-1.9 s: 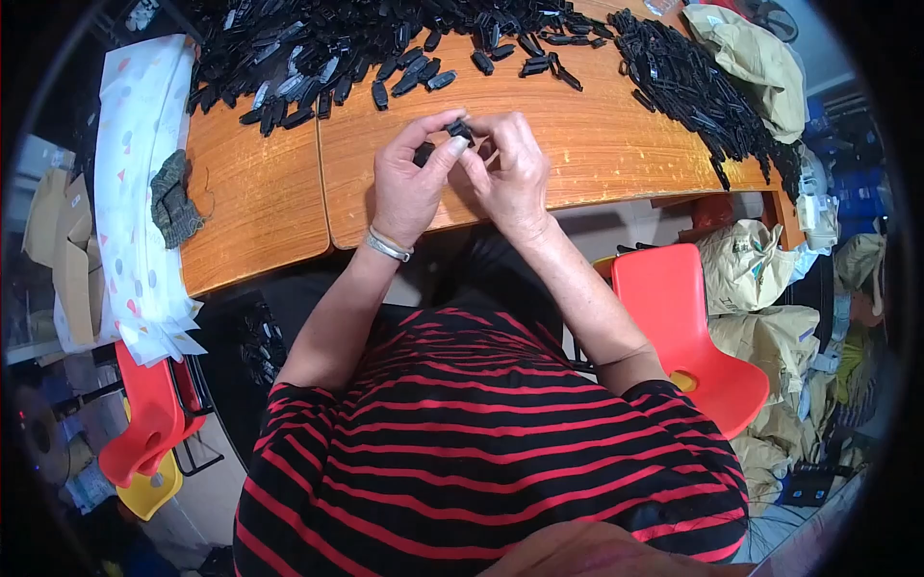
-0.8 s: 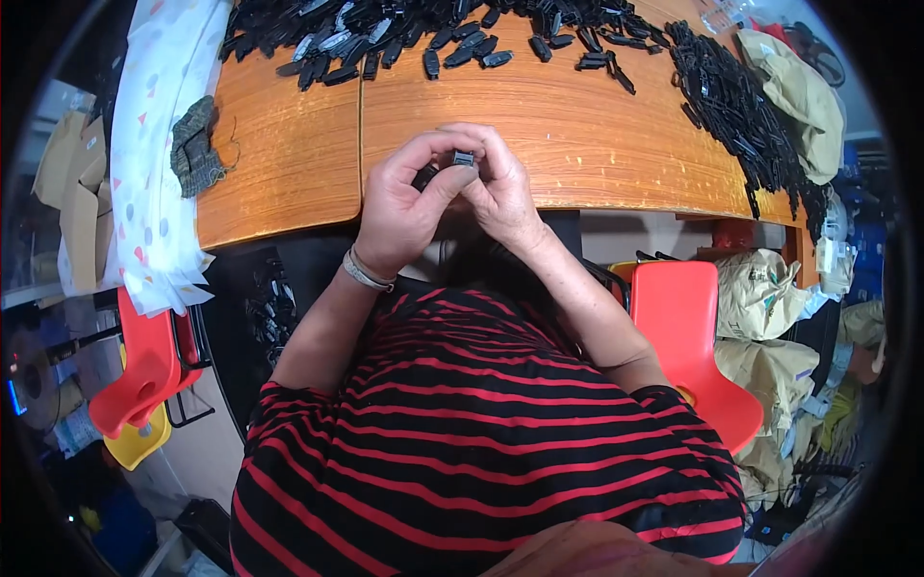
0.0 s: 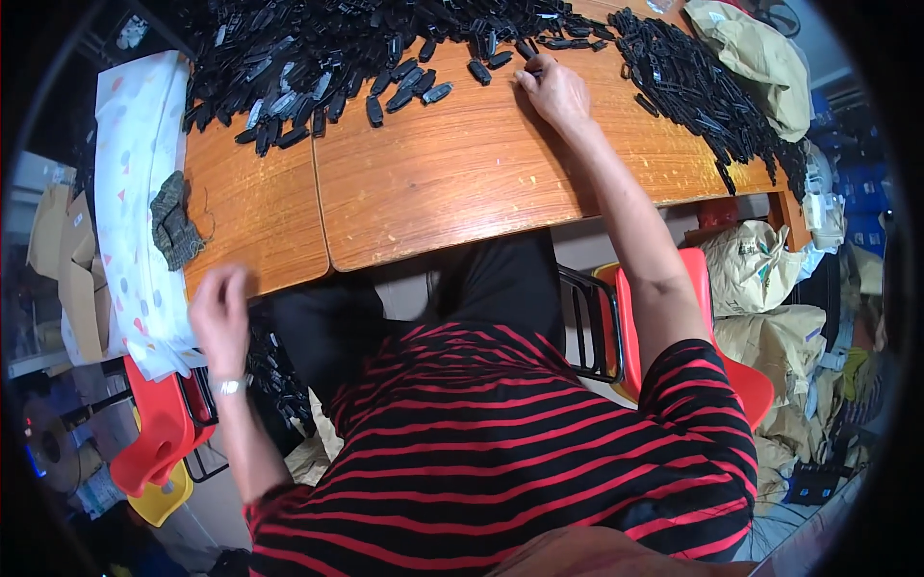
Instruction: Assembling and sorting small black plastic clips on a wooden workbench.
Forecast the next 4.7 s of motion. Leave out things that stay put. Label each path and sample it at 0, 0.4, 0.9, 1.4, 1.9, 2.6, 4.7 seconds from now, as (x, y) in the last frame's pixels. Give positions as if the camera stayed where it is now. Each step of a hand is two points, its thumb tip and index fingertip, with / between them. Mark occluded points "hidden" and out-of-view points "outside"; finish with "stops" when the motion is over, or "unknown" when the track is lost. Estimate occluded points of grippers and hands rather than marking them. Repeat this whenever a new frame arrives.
black plastic clip body: (436, 92) (435, 91) (434, 114) (463, 143) (459, 139) (457, 174) (435, 143)
black plastic clip frame: (530, 77) (532, 76) (503, 125) (487, 146) (483, 135) hidden hidden
black plastic clip body: (479, 71) (479, 71) (479, 71) (479, 71) (479, 71) (479, 71) (472, 124)
black plastic clip frame: hidden hidden (567, 86) (567, 86) (567, 86) (567, 86) (493, 126)
left hand: (237, 274)/(235, 272) (430, 96)/(421, 82) (429, 118)/(425, 110) (456, 135)/(461, 136) (453, 139)/(461, 131) (449, 146)/(469, 166) (472, 131)/(471, 112)
right hand: (518, 70)/(532, 68) (526, 78)/(540, 71) (507, 131)/(516, 124) (475, 150)/(487, 140) (486, 146)/(490, 131) (447, 185)/(474, 140) (492, 140)/(499, 118)

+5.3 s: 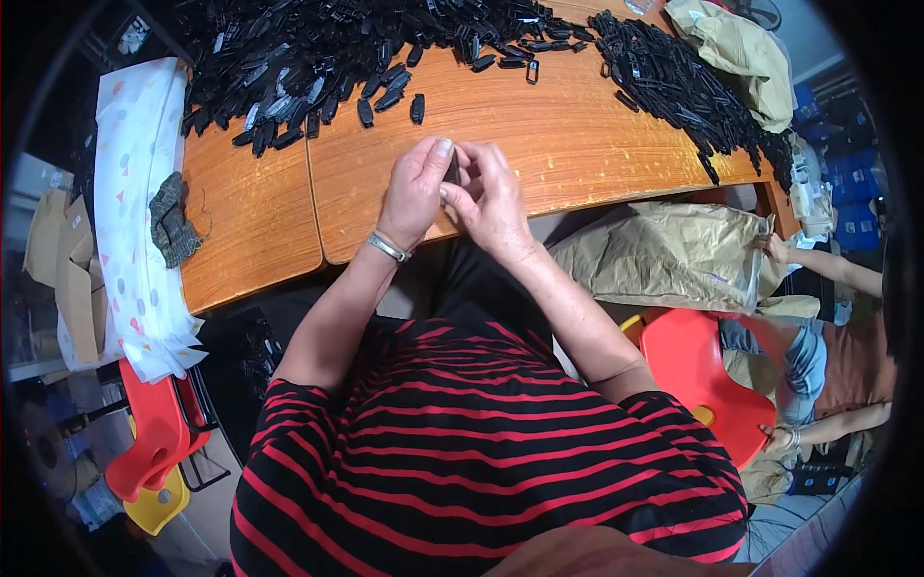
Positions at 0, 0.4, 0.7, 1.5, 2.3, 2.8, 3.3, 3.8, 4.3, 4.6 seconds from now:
black plastic clip body: (417, 108) (417, 108) (420, 96) (420, 122) (480, 134) (482, 174) (360, 241) hidden hidden hidden
black plastic clip frame: (533, 69) (533, 69) (531, 64) (485, 144) (482, 142) hidden hidden hidden hidden hidden
black plastic clip body: hidden hidden hidden hidden hidden hidden hidden (509, 67) (479, 98) (500, 109)
left hand: (447, 139)/(464, 158) (429, 119)/(419, 136) (430, 112)/(417, 95) (419, 128)/(409, 118) (467, 142)/(467, 122) (470, 150)/(480, 159) (348, 218)/(360, 229) (256, 325)/(250, 326) (456, 62)/(463, 47) (456, 72)/(459, 64)
right hand: (444, 181)/(468, 143) (480, 122)/(484, 119) (522, 65)/(539, 64) (487, 150)/(499, 140) (471, 155)/(482, 138) (450, 185)/(468, 148) (415, 219)/(414, 186) (525, 62)/(528, 58) (476, 89)/(485, 81) (490, 102)/(501, 95)

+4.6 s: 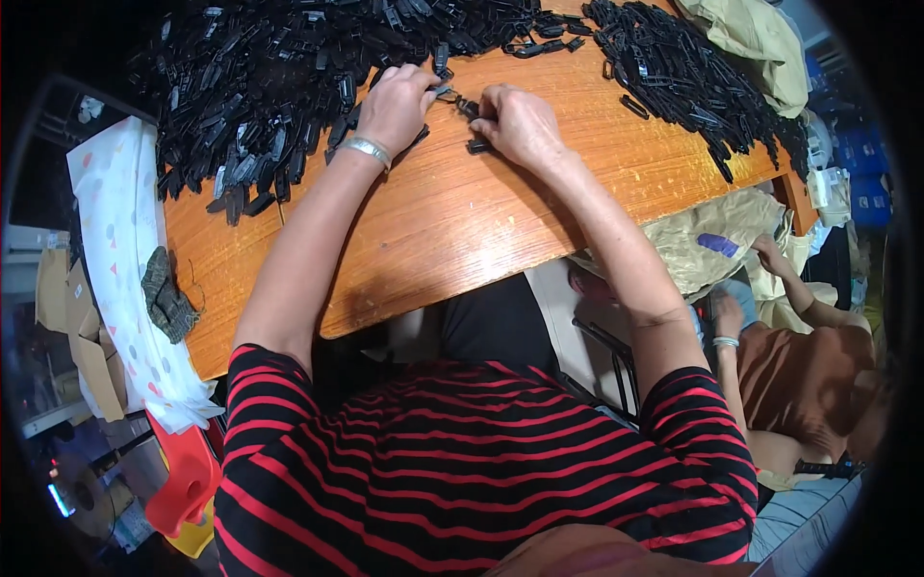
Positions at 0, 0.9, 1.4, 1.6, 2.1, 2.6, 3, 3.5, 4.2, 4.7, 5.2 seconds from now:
black plastic clip body: hidden (411, 156) (432, 178) (417, 173) (426, 179) (424, 208) (424, 209) (406, 194) (383, 176) (378, 178) hidden
black plastic clip frame: hidden (466, 180) (464, 161) (441, 181) (444, 182) hidden hidden hidden hidden hidden hidden
black plastic clip body: hidden (389, 125) (389, 125) (389, 125) (389, 125) (389, 125) (389, 125) (399, 120) (409, 172) (406, 172) (426, 189)
black plastic clip frame: hidden (435, 140) (435, 140) (435, 140) (435, 140) (435, 140) (435, 140) (418, 134) (478, 177) (471, 195) (448, 181)
left hand: (434, 92)/(436, 81) (410, 164)/(399, 152) (432, 188)/(423, 163) (423, 184)/(416, 158) (428, 189)/(427, 162) (427, 202)/(441, 194) (415, 178)/(433, 194) (395, 124)/(388, 110) (416, 164)/(409, 155) (408, 165)/(407, 156) (429, 182)/(429, 165)
right hand: (476, 123)/(489, 113) (476, 179)/(485, 171) (469, 175)/(479, 155) (444, 195)/(451, 180) (448, 196)/(454, 177) (433, 226)/(450, 192) (421, 226)/(429, 189) (424, 137)/(432, 125) (488, 178)/(479, 157) (477, 195)/(487, 183) (455, 188)/(465, 170)

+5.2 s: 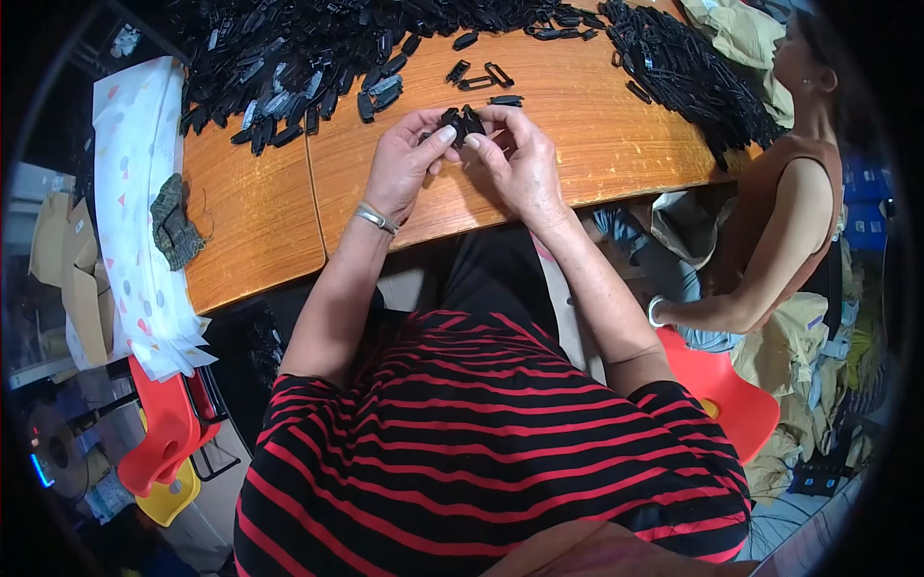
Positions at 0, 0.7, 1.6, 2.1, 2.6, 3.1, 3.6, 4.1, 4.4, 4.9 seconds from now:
black plastic clip body: (452, 127) (450, 152) (454, 120) hidden hidden hidden hidden hidden hidden hidden
black plastic clip body: (505, 101) (505, 101) (490, 105) (465, 113) (466, 117) (469, 127) (467, 129) (461, 170) (380, 216) hidden
black plastic clip frame: (498, 74) (498, 74) (498, 74) (495, 73) (490, 109) (493, 124) (491, 136) hidden hidden hidden
black plastic clip frame: (475, 82) (475, 82) (475, 82) (475, 82) (475, 82) (475, 82) (475, 82) (475, 82) (475, 82) (500, 110)
left hand: (452, 128)/(453, 116) (448, 132)/(463, 141) (483, 110)/(480, 115) (463, 107)/(467, 108) (463, 113)/(464, 102) (464, 128)/(468, 113) (465, 136)/(465, 113) (447, 136)/(472, 155) (367, 181)/(392, 196) (265, 248)/(269, 247)
right hand: (475, 135)/(485, 122) (444, 168)/(465, 134) (492, 115)/(506, 105) (501, 78)/(502, 64) (499, 113)/(496, 101) (491, 136)/(499, 120) (482, 141)/(486, 122) (443, 181)/(462, 142) (398, 227)/(400, 187) (481, 82)/(476, 74)

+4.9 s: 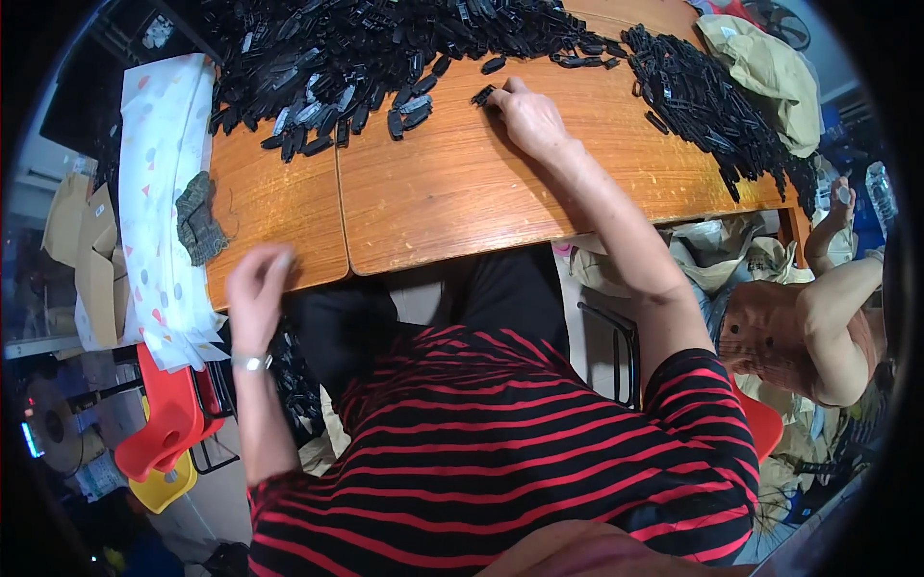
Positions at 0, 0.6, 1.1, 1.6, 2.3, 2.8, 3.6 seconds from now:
black plastic clip body: (482, 95) (492, 94) (515, 137) (518, 141) (508, 155) hidden hidden
black plastic clip frame: (520, 135) (546, 171) (539, 141) (532, 147) hidden hidden hidden
black plastic clip body: (492, 65) (492, 65) (492, 65) (492, 65) (492, 65) (494, 61) (500, 116)
left hand: (287, 254)/(291, 253) (489, 100)/(479, 87) (514, 144)/(514, 127) (514, 150)/(517, 134) (507, 127)/(516, 150) (496, 64)/(487, 57) (502, 121)/(489, 111)
right hand: (503, 106)/(499, 97) (549, 174)/(558, 158) (537, 155)/(548, 137) (528, 158)/(537, 141) (488, 165)/(509, 147) (568, 72)/(570, 60) (563, 93)/(566, 95)

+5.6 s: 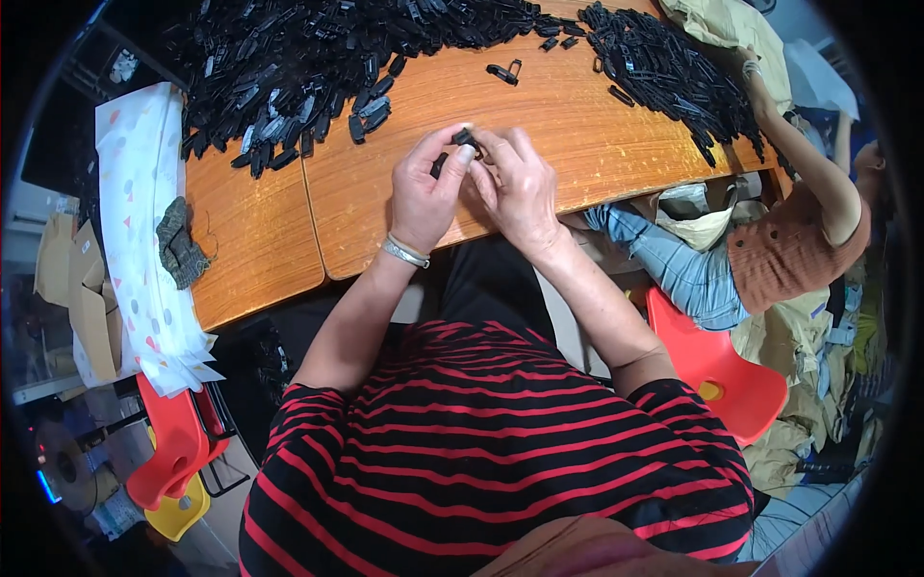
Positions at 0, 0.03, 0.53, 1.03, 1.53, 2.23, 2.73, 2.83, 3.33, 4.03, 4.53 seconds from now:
black plastic clip body: (357, 128) (357, 128) (357, 128) (357, 128) (367, 143) (381, 164) (396, 160) (398, 155) (443, 133) (436, 154) (445, 164)
black plastic clip body: (463, 138) (465, 143) (427, 193) hidden hidden hidden hidden hidden hidden hidden hidden
black plastic clip frame: (514, 69) (514, 69) (514, 69) (515, 66) hidden hidden (495, 135) (492, 142) (465, 128) (451, 163) hidden
narrow black plastic clip piece: (501, 74) (501, 74) (501, 74) (501, 73) (488, 79) (489, 107) (473, 99) stops
left hand: (467, 147)/(465, 126) (466, 149)/(466, 130) (421, 167)/(435, 185) (234, 302)/(234, 301) (364, 122)/(348, 116) (380, 175)/(384, 149) (382, 163)/(390, 147) (388, 160)/(392, 143) (441, 139)/(440, 122) (440, 156)/(446, 140) (437, 131)/(453, 155)
right hand: (473, 162)/(476, 131) (472, 163)/(478, 131) (409, 215)/(424, 168) (488, 81)/(503, 77) (484, 96)/(503, 93) (480, 113)/(491, 106) (492, 141)/(499, 133) (495, 146)/(500, 139) (465, 143)/(464, 120) (446, 175)/(453, 144) (439, 180)/(449, 152)

